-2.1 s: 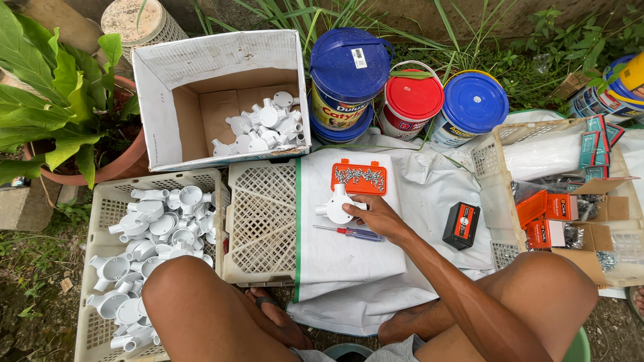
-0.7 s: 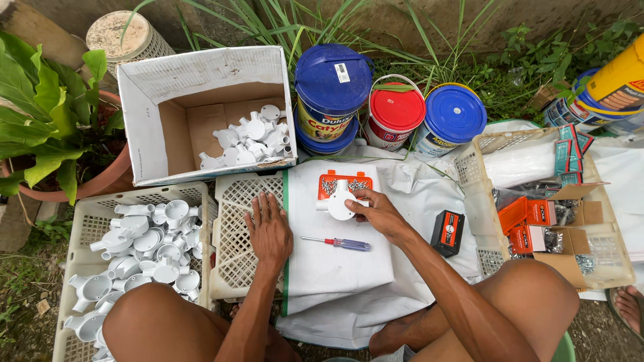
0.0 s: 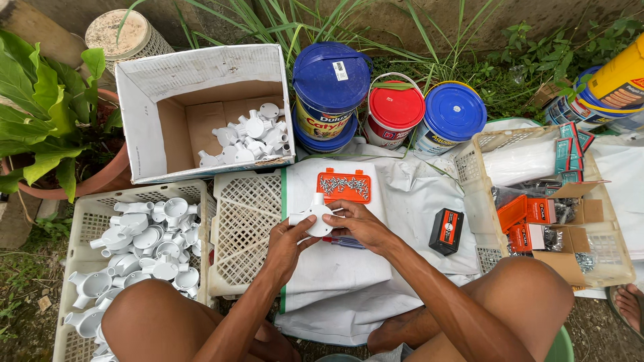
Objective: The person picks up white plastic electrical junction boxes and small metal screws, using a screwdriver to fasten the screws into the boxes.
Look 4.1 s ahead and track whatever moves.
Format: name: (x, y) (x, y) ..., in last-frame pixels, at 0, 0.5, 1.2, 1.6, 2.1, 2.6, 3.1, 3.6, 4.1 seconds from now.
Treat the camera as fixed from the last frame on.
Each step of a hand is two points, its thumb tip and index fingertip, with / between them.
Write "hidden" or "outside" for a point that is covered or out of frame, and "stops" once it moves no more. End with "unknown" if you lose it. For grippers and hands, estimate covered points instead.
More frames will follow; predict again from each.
left hand: (316, 217)/(313, 216) (311, 216)/(308, 215) (318, 217)/(312, 215) (321, 217)/(315, 214) (329, 213)/(322, 210) (330, 214)/(322, 209) (328, 213)/(319, 207) stops
right hand: (323, 216)/(323, 211) (357, 192)/(355, 188) (349, 191)/(351, 191) (340, 218)/(345, 215) (335, 227)/(331, 222) (341, 228)/(335, 223) (337, 229)/(333, 224) (335, 226)/(329, 221) (333, 226)/(329, 222)

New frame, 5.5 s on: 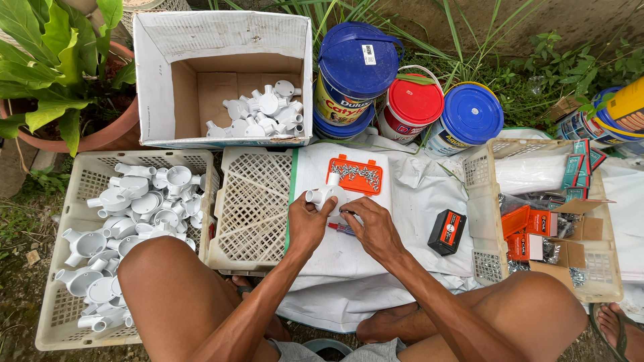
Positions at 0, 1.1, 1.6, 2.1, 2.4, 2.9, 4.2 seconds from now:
white plastic junction box: (329, 198) (329, 198) (328, 198) (315, 187) (308, 187) (326, 191) (326, 196)
blue and red screwdriver: (341, 228) (341, 228) (341, 228) (339, 228) (365, 221) (374, 222) (367, 223)
left hand: (337, 199)/(328, 195) (340, 205)/(326, 193) (337, 206)/(325, 193) (323, 192)/(310, 180) (317, 193)/(305, 182) (333, 198)/(321, 184) (333, 205)/(322, 187)
right hand: (345, 213)/(340, 209) (344, 212)/(345, 213) (341, 212)/(344, 214) (349, 237)/(348, 226) (374, 228)/(371, 227) (377, 225)/(378, 222) (369, 220)/(366, 232)

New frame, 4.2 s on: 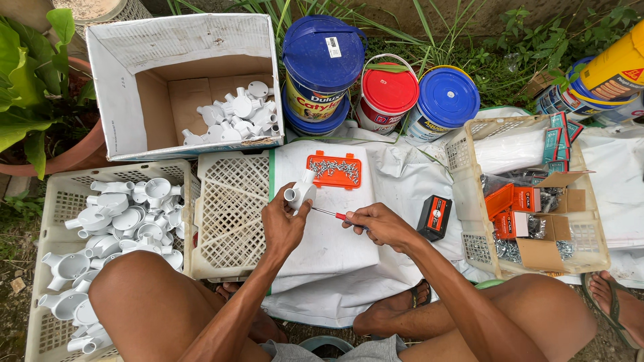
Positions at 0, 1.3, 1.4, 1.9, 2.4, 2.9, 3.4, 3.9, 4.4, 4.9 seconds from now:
white plastic junction box: (302, 194) (281, 192) (284, 191) (278, 189) (289, 192) (282, 192) (284, 193) (289, 196) (279, 189) (281, 189)
blue and red screwdriver: (345, 217) (326, 206) (329, 208) (323, 203) (332, 213) (327, 207) (329, 206) (330, 216) (325, 204) (327, 207)
left hand: (309, 203)/(298, 186) (286, 199)/(277, 189) (290, 200)/(280, 188) (285, 197)/(275, 189) (297, 201)/(283, 187) (289, 199)/(278, 191) (292, 200)/(281, 192) (296, 204)/(287, 196) (287, 196)/(277, 191) (287, 197)/(277, 189)
right hand: (348, 214)/(346, 227) (327, 212)/(336, 204) (327, 210)/(338, 213) (329, 209)/(330, 197) (331, 217)/(339, 220) (326, 212)/(333, 206) (336, 210)/(334, 199) (330, 212)/(338, 226) (327, 210)/(332, 200) (329, 216)/(332, 204)

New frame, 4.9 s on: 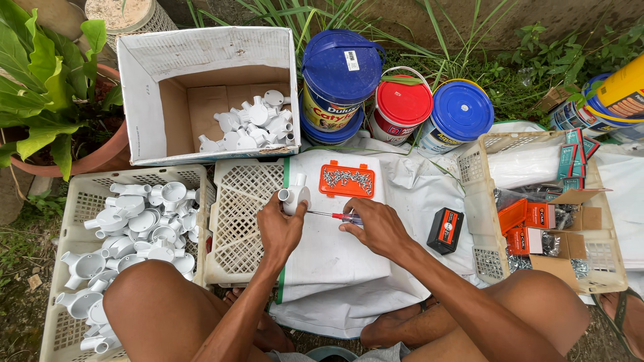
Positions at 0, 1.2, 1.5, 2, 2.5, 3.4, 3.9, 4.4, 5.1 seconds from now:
white plastic junction box: (296, 197) (295, 198) (300, 202) (294, 196) (294, 199) (275, 166) (304, 192) (316, 212) (324, 208)
blue and red screwdriver: (341, 216) (338, 217) (340, 219) (338, 216) (337, 218) (365, 203) (355, 179) (348, 178) (345, 202)
left hand: (302, 205)/(292, 197) (301, 206)/(292, 200) (305, 210)/(296, 202) (300, 203)/(291, 199) (299, 206)/(290, 200) (277, 165)/(264, 159) (304, 189)/(309, 178) (317, 215)/(318, 199) (329, 218)/(322, 200)
right hand: (343, 226)/(346, 214) (334, 221)/(347, 216) (339, 217)/(351, 224) (337, 223)/(351, 219) (334, 221)/(349, 222) (365, 206)/(377, 211) (355, 185)/(355, 179) (350, 183)/(350, 176) (340, 213)/(343, 205)

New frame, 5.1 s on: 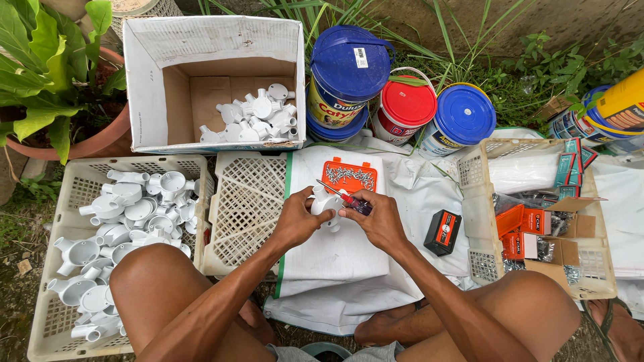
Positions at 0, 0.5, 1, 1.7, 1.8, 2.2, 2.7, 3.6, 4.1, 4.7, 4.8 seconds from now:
right hand: (343, 212)/(347, 203) (338, 212)/(343, 204) (338, 209)/(344, 204) (338, 209)/(341, 201) (339, 208)/(342, 202) (339, 204)/(342, 203) (340, 203)/(343, 203) (341, 205)/(343, 201) (342, 203)/(346, 204) stops

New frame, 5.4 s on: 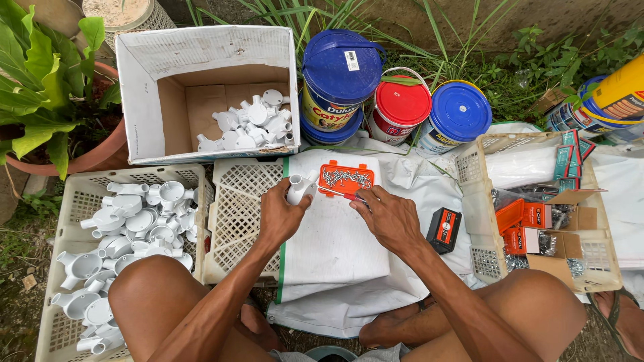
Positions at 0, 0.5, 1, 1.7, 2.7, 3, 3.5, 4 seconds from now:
white plastic junction box: (300, 189) (303, 190) (300, 194) (299, 195) (300, 200) stops
blue and red screwdriver: (352, 197) (352, 200) (347, 204) (347, 200) (348, 205) (348, 208) (340, 209) (345, 213)
left hand: (309, 197)/(299, 183) (311, 200)/(302, 184) (310, 201)/(300, 186) (307, 204)/(296, 188) (307, 208)/(298, 189) (309, 210)/(298, 195) (305, 210)/(295, 199) (305, 213)/(298, 194)
right hand: (353, 203)/(358, 196) (352, 204)/(356, 197) (347, 209)/(348, 200) (348, 205)/(356, 198) (351, 206)/(356, 207) (345, 215)/(354, 207) (346, 213)/(341, 203) (345, 212)/(347, 224)

